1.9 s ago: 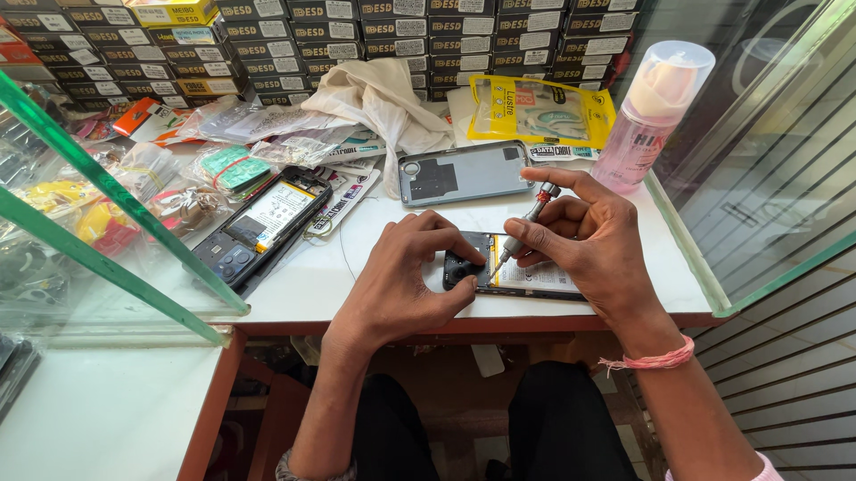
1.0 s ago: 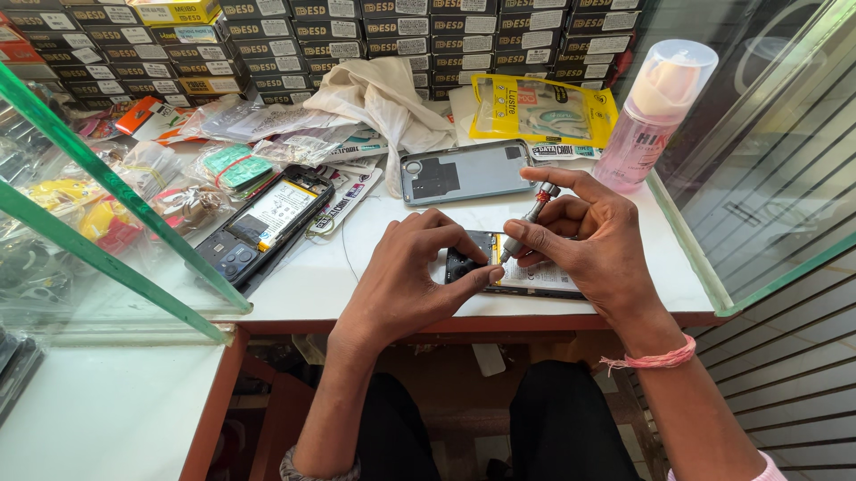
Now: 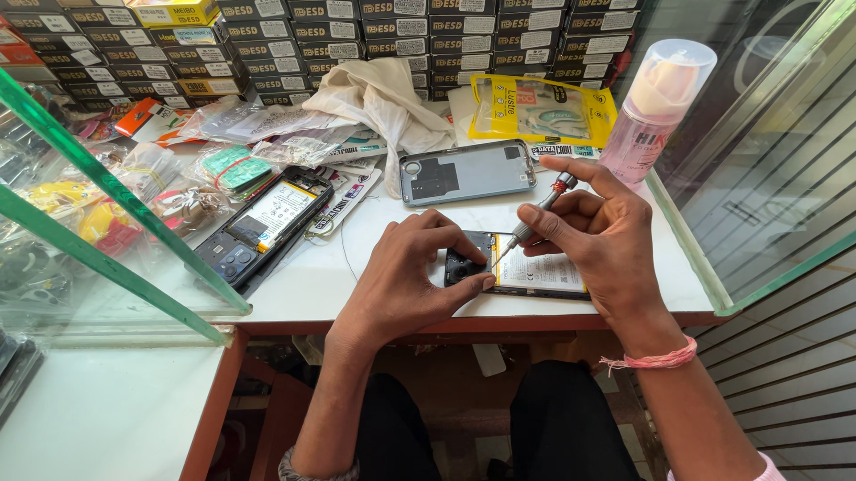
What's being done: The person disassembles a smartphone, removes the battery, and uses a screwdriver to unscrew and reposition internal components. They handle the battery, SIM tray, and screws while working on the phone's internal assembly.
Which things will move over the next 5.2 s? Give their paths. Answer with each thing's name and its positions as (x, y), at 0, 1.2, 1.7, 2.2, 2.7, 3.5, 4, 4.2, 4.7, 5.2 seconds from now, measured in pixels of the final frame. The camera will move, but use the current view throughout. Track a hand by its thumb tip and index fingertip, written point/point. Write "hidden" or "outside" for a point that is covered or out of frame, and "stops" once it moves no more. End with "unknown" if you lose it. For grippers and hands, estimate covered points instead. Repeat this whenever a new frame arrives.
grey precision screwdriver with red band: (535, 216) (530, 221) (527, 225) (526, 226) (523, 230) (509, 239) (501, 241) (512, 237) (506, 234) (502, 240)
left hand: (487, 282)/(475, 264) (483, 276)/(476, 262) (481, 300)/(484, 271) (482, 300)/(487, 275) (485, 298)/(487, 274) (476, 302)/(481, 275) stops
right hand: (526, 217)/(541, 163) (522, 222)/(534, 166) (517, 229)/(527, 168) (516, 232)/(527, 169) (507, 249)/(518, 176) (512, 254)/(502, 189) (500, 251)/(490, 189) (491, 250)/(497, 193) (503, 249)/(500, 180) (500, 257)/(494, 195)

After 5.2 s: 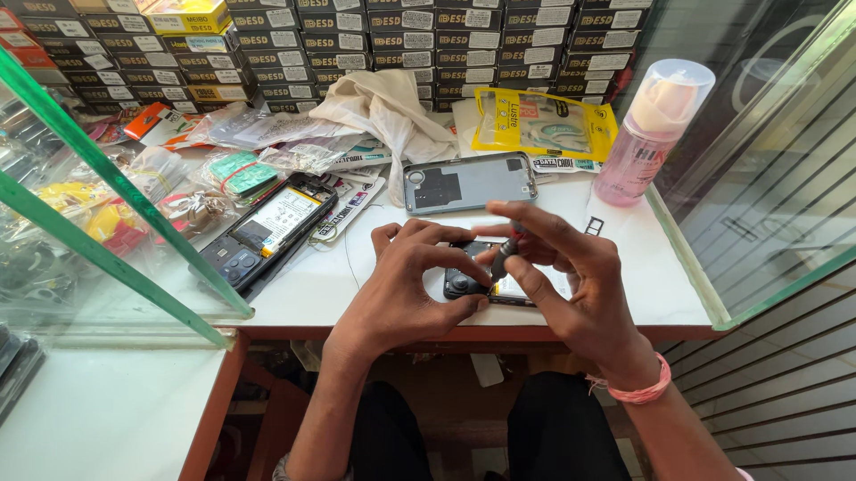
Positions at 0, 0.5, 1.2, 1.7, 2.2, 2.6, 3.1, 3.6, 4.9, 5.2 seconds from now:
right hand: (503, 268)/(498, 208) (505, 264)/(501, 210) (500, 260)/(492, 210) (501, 263)/(492, 210) (481, 266)/(491, 213) (494, 260)/(498, 205) (503, 261)/(490, 202) (487, 263)/(497, 210) (496, 264)/(490, 204) (490, 269)/(498, 214)

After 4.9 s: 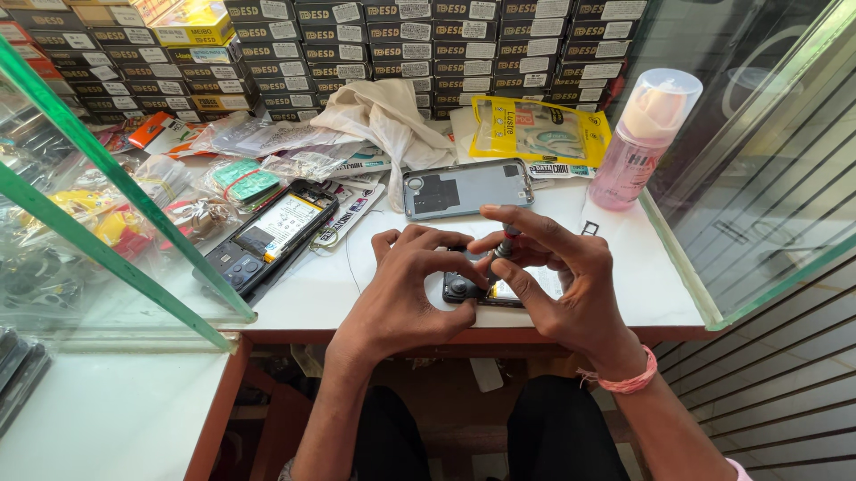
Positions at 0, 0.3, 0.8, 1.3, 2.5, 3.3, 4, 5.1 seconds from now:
grey precision screwdriver with red band: (500, 251) (507, 255) (502, 254) (505, 251) (507, 227) (460, 193) (428, 202) (525, 217)
left hand: (468, 312)/(478, 285) (468, 315)/(478, 288) (471, 315)/(478, 287) (468, 313)/(478, 286) (375, 225)/(385, 217) (375, 246)/(385, 230) (377, 243)/(384, 231) (431, 223)/(416, 236)
right hand: (493, 266)/(487, 208) (488, 271)/(495, 217) (495, 271)/(487, 215) (489, 268)/(496, 216) (494, 240)/(513, 175) (447, 207)/(466, 132) (418, 211)/(431, 140) (519, 220)/(534, 168)

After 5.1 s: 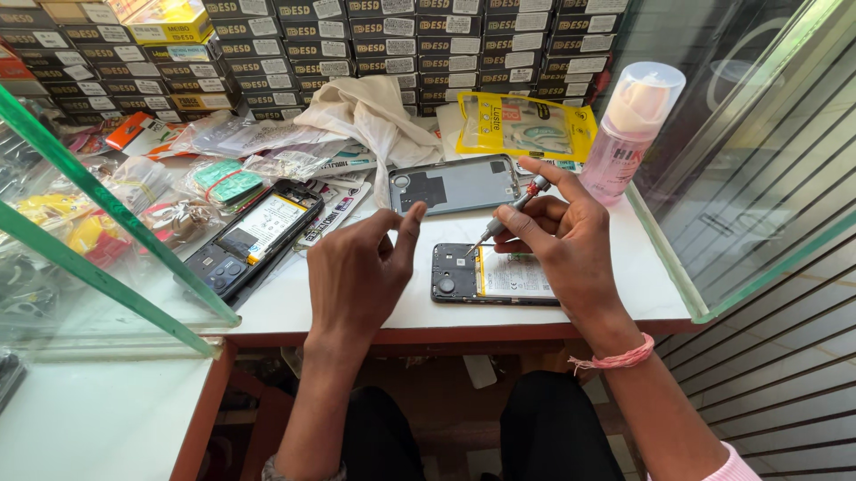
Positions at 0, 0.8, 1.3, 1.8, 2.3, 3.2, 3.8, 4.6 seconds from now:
grey precision screwdriver with red band: (510, 212) (511, 216) (510, 214) (507, 216) (503, 217) (475, 237) (474, 240) (482, 231)
left hand: (415, 221)/(401, 233) (422, 288)/(438, 279) (431, 305)/(425, 298) (422, 295)/(437, 279) (413, 280)/(437, 261) (415, 285)/(437, 255) (426, 298)/(440, 269) (431, 293)/(436, 280)
right hand: (504, 215)/(518, 163) (505, 217)/(521, 163) (504, 216)/(519, 163) (503, 218)/(516, 163) (500, 219)/(508, 163) (469, 240)/(473, 190) (471, 239)/(474, 190) (481, 230)/(485, 186)

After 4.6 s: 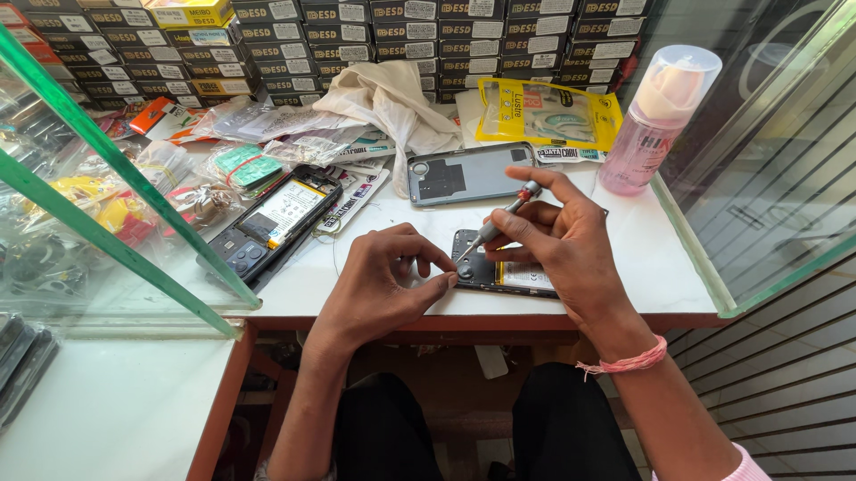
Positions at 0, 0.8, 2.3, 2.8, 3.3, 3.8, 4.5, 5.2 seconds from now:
grey precision screwdriver with red band: (500, 219) (535, 214) (498, 226) (490, 223) (505, 201) (498, 212) (486, 228) (488, 226)
left hand: (447, 281)/(453, 268) (454, 276)/(470, 253) (436, 272)/(461, 256) (435, 266)/(457, 247) (434, 264)/(454, 243) (433, 260)/(449, 237) stops
right hand: (500, 218)/(505, 173) (528, 206)/(548, 159) (482, 215)/(495, 176) (485, 206)/(486, 182) (507, 194)/(517, 156) (499, 217)/(508, 163) (487, 233)/(489, 182) (491, 233)/(492, 181)

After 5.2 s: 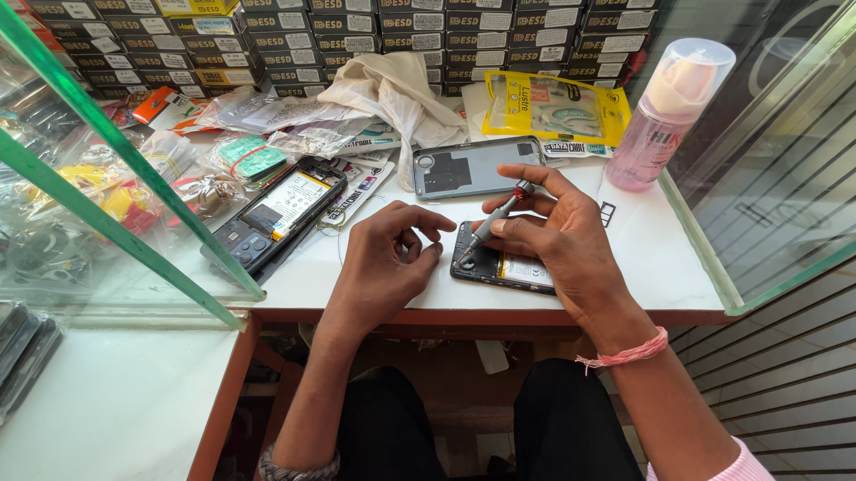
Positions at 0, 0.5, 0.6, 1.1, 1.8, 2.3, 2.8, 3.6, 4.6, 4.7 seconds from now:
grey precision screwdriver with red band: (495, 219) (496, 219) (496, 219) (503, 208) (491, 208) (491, 207) (490, 208) (470, 224) stops
left hand: (436, 249)/(452, 228) (436, 250)/(453, 228) (436, 251)/(453, 228) (439, 254)/(460, 235) (436, 247)/(451, 229) (437, 248)/(453, 231) (438, 249)/(454, 231) (446, 259)/(464, 222) (465, 285)/(464, 213) (464, 284)/(462, 214)
right hand: (498, 226)/(500, 173) (501, 225)/(501, 173) (502, 226)/(501, 174) (490, 212)/(509, 151) (474, 220)/(495, 149) (473, 221)/(492, 150) (471, 222)/(488, 150) (465, 240)/(462, 171) (457, 230)/(458, 173) (455, 235)/(459, 171)

